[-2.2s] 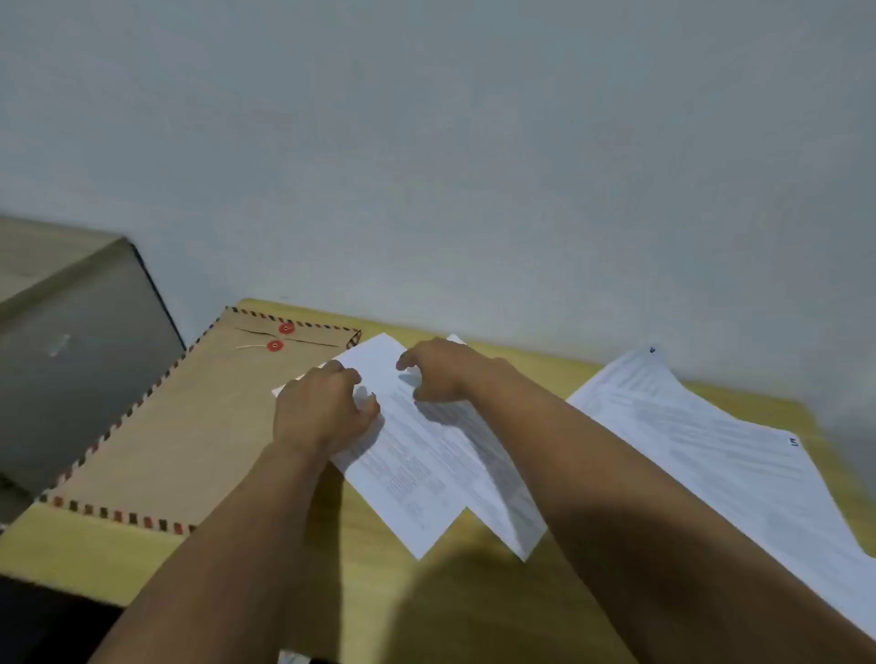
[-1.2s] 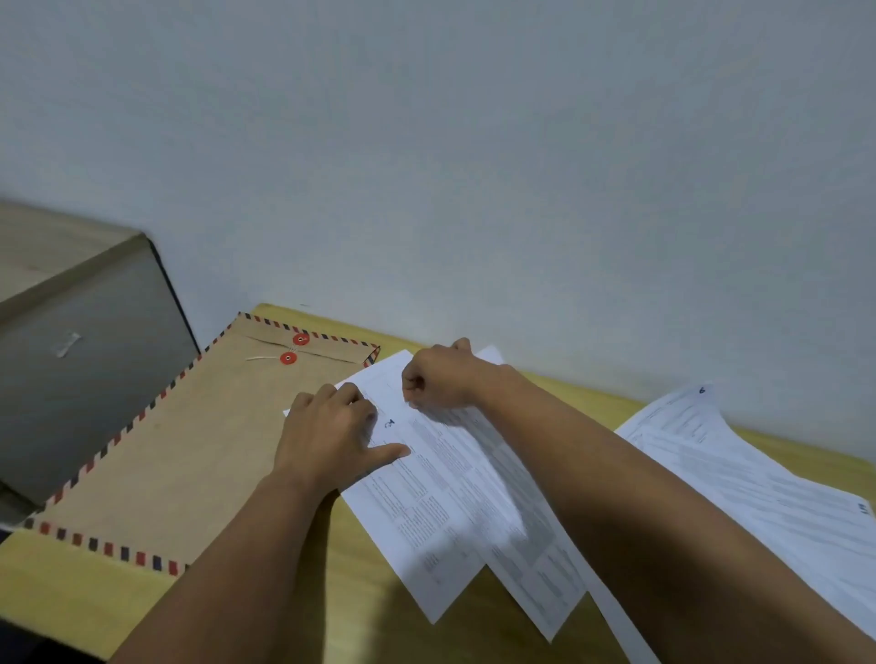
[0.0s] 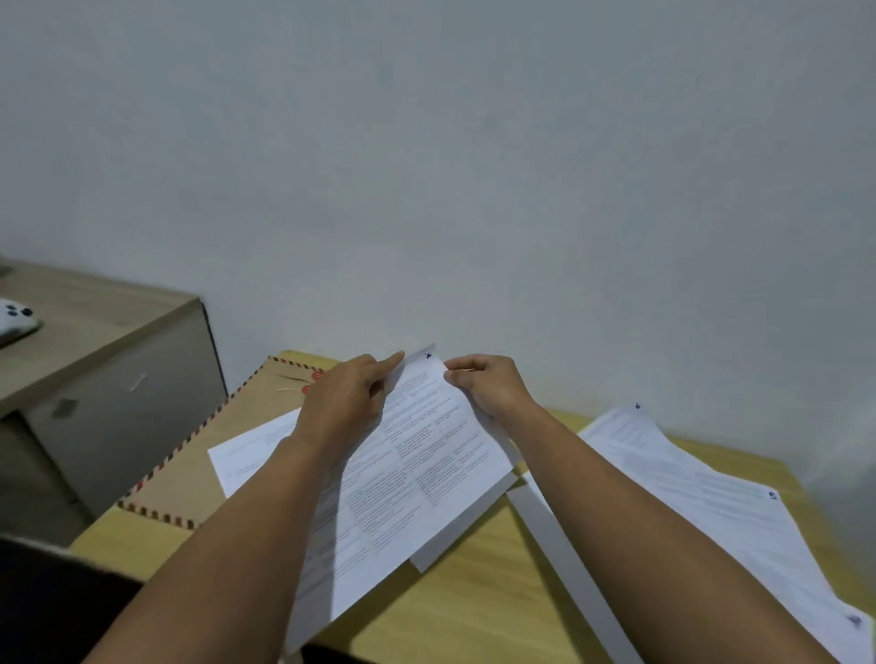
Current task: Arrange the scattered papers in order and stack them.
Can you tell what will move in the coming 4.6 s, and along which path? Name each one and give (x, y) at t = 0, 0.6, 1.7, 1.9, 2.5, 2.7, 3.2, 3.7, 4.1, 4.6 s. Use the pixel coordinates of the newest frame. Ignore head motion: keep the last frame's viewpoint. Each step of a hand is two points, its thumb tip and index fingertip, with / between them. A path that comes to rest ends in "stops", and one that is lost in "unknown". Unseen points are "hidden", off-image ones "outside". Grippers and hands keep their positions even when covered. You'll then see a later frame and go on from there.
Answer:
printed sheet numbered 1: (370, 486) (248, 509) (260, 512) (259, 512) (266, 515) (273, 510) (328, 449) (438, 429) (474, 428) (471, 486)
printed sheet numbered 2: (452, 534) (403, 483) (379, 519) (384, 527) (385, 529) (389, 513) (417, 459) (464, 437) (493, 447) (489, 507)
left hand: (377, 379)/(403, 351) (254, 412)/(269, 394) (266, 419)/(283, 397) (263, 418)/(282, 396) (263, 421)/(287, 396) (269, 420)/(291, 397) (340, 355)/(359, 333) (441, 332)/(459, 304) (480, 322)/(493, 294) (505, 370)/(523, 346)
right hand: (450, 381)/(448, 373) (358, 424)/(345, 406) (364, 426)/(369, 413) (371, 429)/(372, 411) (370, 434)/(376, 417) (373, 422)/(364, 410) (436, 336)/(432, 334) (524, 321)/(514, 320) (550, 336)/(546, 312) (570, 387)/(571, 357)

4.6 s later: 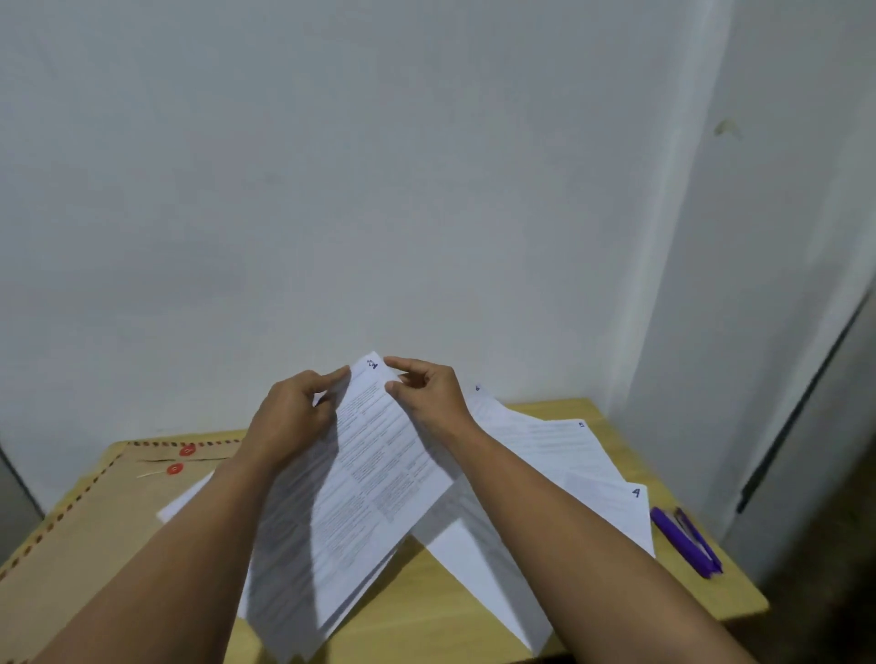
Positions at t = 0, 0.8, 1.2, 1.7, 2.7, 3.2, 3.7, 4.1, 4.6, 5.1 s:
printed sheet numbered 1: (326, 504) (384, 531) (385, 528) (399, 477) (406, 462) (411, 500) (405, 533) (410, 528) (436, 463) (421, 449)
printed sheet numbered 3: (493, 541) (493, 541) (506, 552) (511, 438) (420, 462) hidden hidden hidden hidden hidden
printed sheet numbered 4: (602, 513) (602, 513) (602, 513) (602, 513) (602, 513) (602, 513) (560, 511) (562, 508) (552, 405) (478, 419)
left hand: (334, 391)/(347, 365) (394, 441)/(410, 424) (394, 435)/(410, 416) (409, 387)/(427, 364) (404, 370)/(412, 351) (415, 394)/(428, 387) (423, 436)/(428, 426) (427, 431)/(434, 418) (434, 370)/(444, 353) (417, 353)/(426, 334)
right hand: (391, 388)/(388, 364) (554, 499)/(581, 481) (595, 545)/(597, 541) (518, 361)/(519, 366) (445, 368)/(432, 350) (511, 417)/(506, 396) (629, 504)/(639, 491) (621, 483)/(638, 473) (527, 342)/(524, 344) (476, 321)/(467, 326)

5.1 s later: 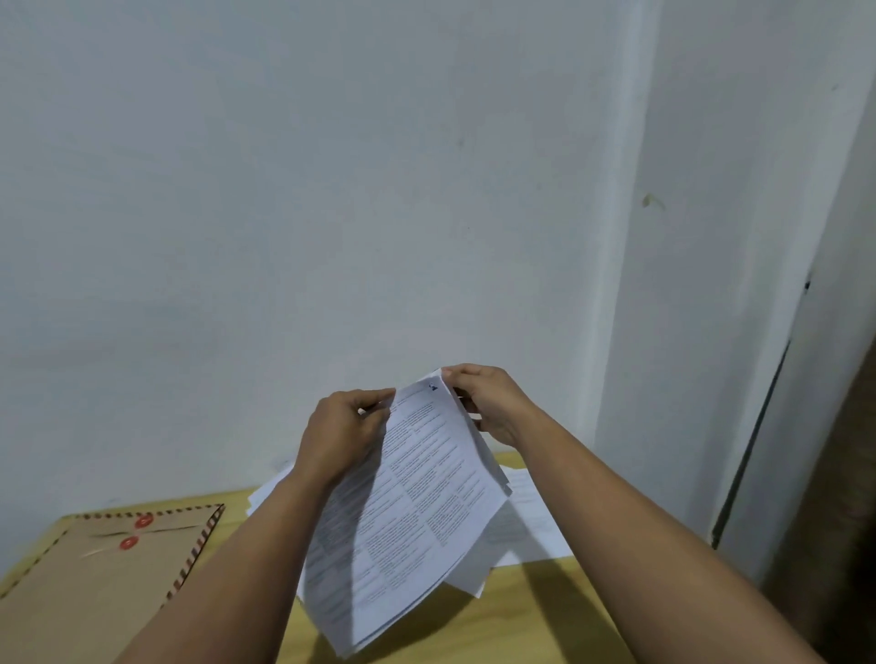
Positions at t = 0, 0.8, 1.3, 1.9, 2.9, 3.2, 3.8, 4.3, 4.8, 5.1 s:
printed sheet numbered 1: (390, 507) (389, 493) (388, 481) (374, 558) (383, 582) (383, 570) (370, 531) (357, 513) (372, 562) (372, 571)
printed sheet numbered 5: (527, 527) (527, 527) (527, 527) (527, 527) (492, 497) (484, 468) (454, 493) hidden hidden hidden
printed sheet numbered 6: (472, 568) (472, 568) (472, 568) (472, 568) (472, 568) (472, 568) (472, 568) (472, 568) (472, 568) (438, 484)
left hand: (386, 409)/(394, 391) (373, 403)/(380, 388) (371, 397)/(379, 377) (362, 445)/(374, 428) (383, 488)/(393, 473) (383, 472)/(395, 456) (366, 429)/(378, 408) (338, 414)/(348, 386) (347, 475)/(363, 454) (357, 506)/(386, 487)
right hand: (441, 376)/(433, 381) (429, 376)/(421, 365) (430, 373)/(421, 359) (437, 441)/(430, 432) (542, 495)/(559, 492) (523, 438)/(517, 444) (438, 408)/(427, 416) (408, 409)/(397, 404) (427, 461)/(418, 456) (444, 464)/(438, 456)

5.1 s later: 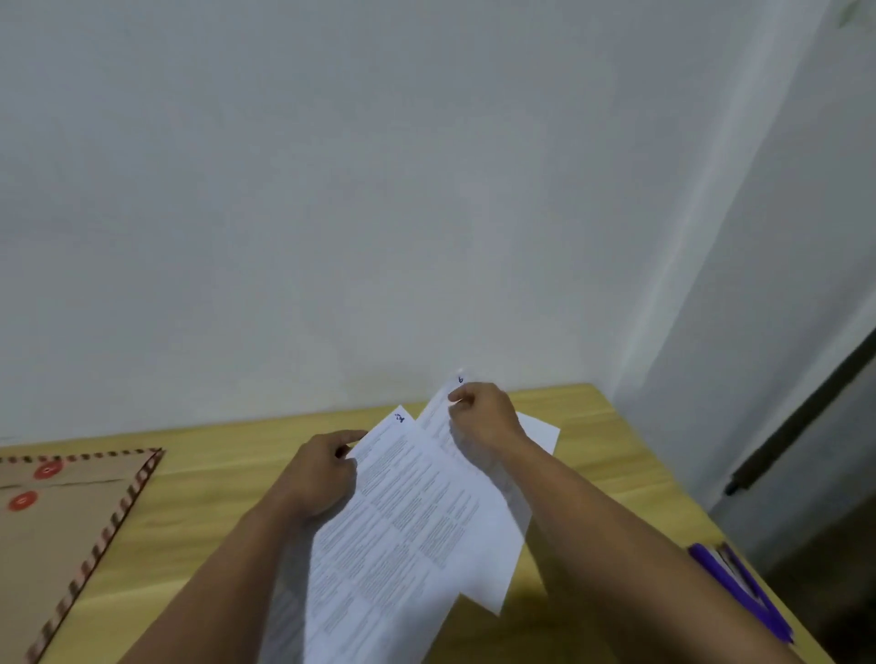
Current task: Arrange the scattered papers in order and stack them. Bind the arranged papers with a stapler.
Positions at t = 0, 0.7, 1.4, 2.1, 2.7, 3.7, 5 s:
printed sheet numbered 1: (363, 555) (363, 549) (357, 514) (360, 491) (364, 455) (386, 598) (374, 609)
printed sheet numbered 6: (479, 493) (467, 506) (436, 561) hidden hidden hidden hidden
purple stapler: (740, 589) (740, 589) (740, 589) (740, 589) (740, 589) (740, 589) (536, 519)
left hand: (342, 466)/(382, 443) (340, 446)/(368, 419) (322, 407)/(357, 364) (303, 394)/(325, 348) (317, 355)/(344, 277) (396, 513)/(426, 470) (411, 518)/(431, 493)
right hand: (459, 411)/(451, 399) (468, 397)/(460, 405) (440, 356)/(424, 357) (433, 343)/(427, 329) (452, 320)/(451, 276) (477, 492)/(451, 469) (515, 497)/(516, 514)

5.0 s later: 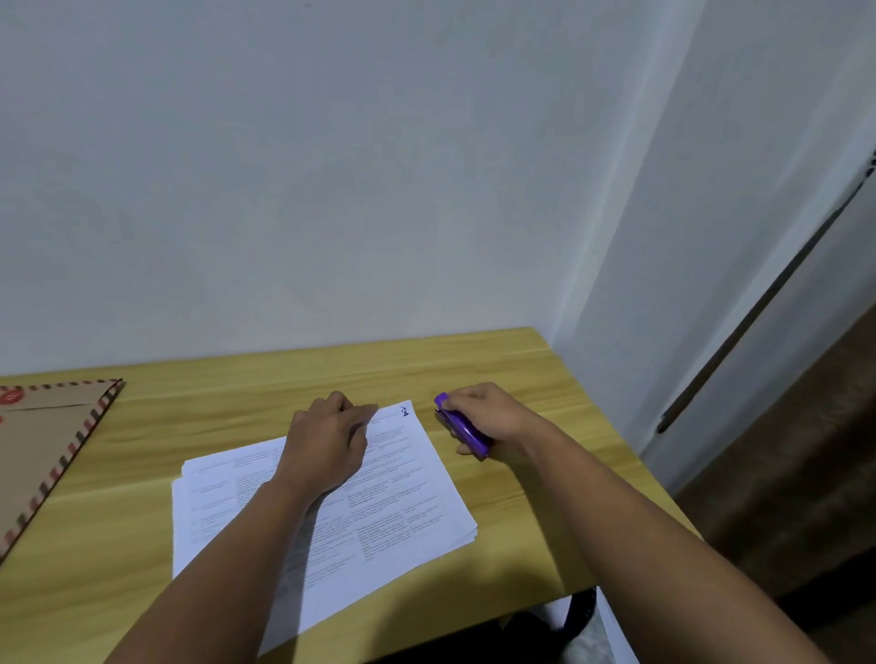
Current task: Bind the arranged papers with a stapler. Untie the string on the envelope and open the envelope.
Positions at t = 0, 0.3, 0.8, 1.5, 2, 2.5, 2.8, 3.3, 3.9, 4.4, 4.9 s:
printed sheet numbered 1: (328, 518) (330, 520) (327, 522) (330, 520) (330, 524) (387, 521) (385, 514) stops
purple stapler: (463, 426) (444, 416) (432, 415) (424, 417) (424, 414) (499, 422) (542, 427) stops
brown string-tie envelope with striped border: (38, 445) (38, 445) (38, 445) (38, 445) (38, 445) (38, 445) (38, 445) outside (55, 573) (67, 616) (58, 615)
left hand: (355, 431)/(374, 411) (354, 429)/(363, 424) (355, 427)/(365, 422) (357, 432)/(371, 413) (358, 433)/(372, 412) (415, 440)/(424, 420) (198, 421)/(196, 398) outside outside outside outside/(11, 452)
right hand: (445, 409)/(445, 422) (429, 417)/(435, 413) (409, 435)/(416, 414) (401, 420)/(409, 417) (399, 426)/(409, 420) (493, 427)/(512, 405) (342, 392)/(355, 373) outside/(20, 421) (66, 533)/(115, 454) (65, 500)/(80, 470) (30, 490)/(46, 495)

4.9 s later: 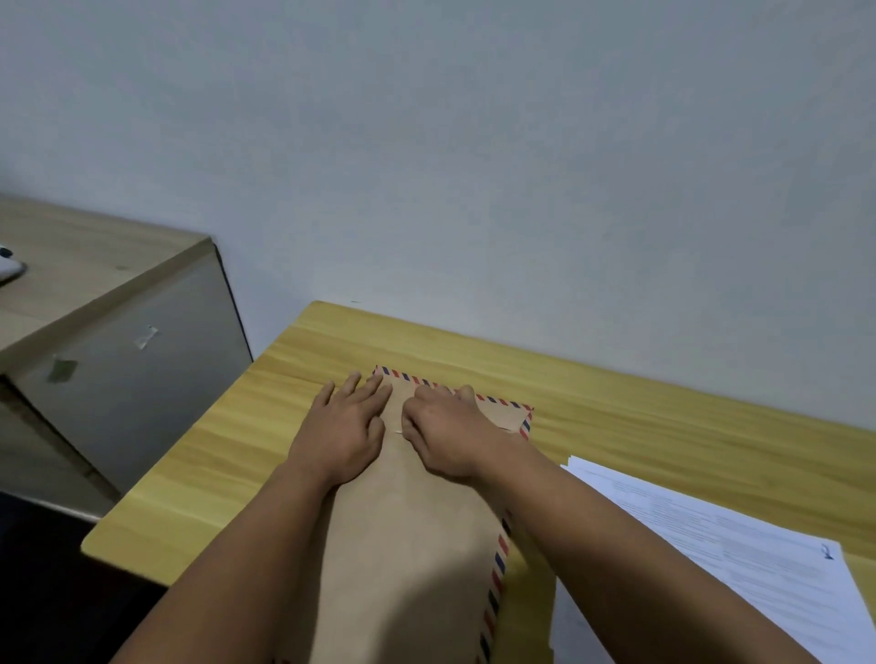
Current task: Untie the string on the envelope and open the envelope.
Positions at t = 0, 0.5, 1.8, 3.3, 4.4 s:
right hand: (407, 421)/(411, 428) (461, 391)/(458, 389) (423, 386)/(429, 396) (478, 355)/(490, 385) (434, 406)/(434, 422)

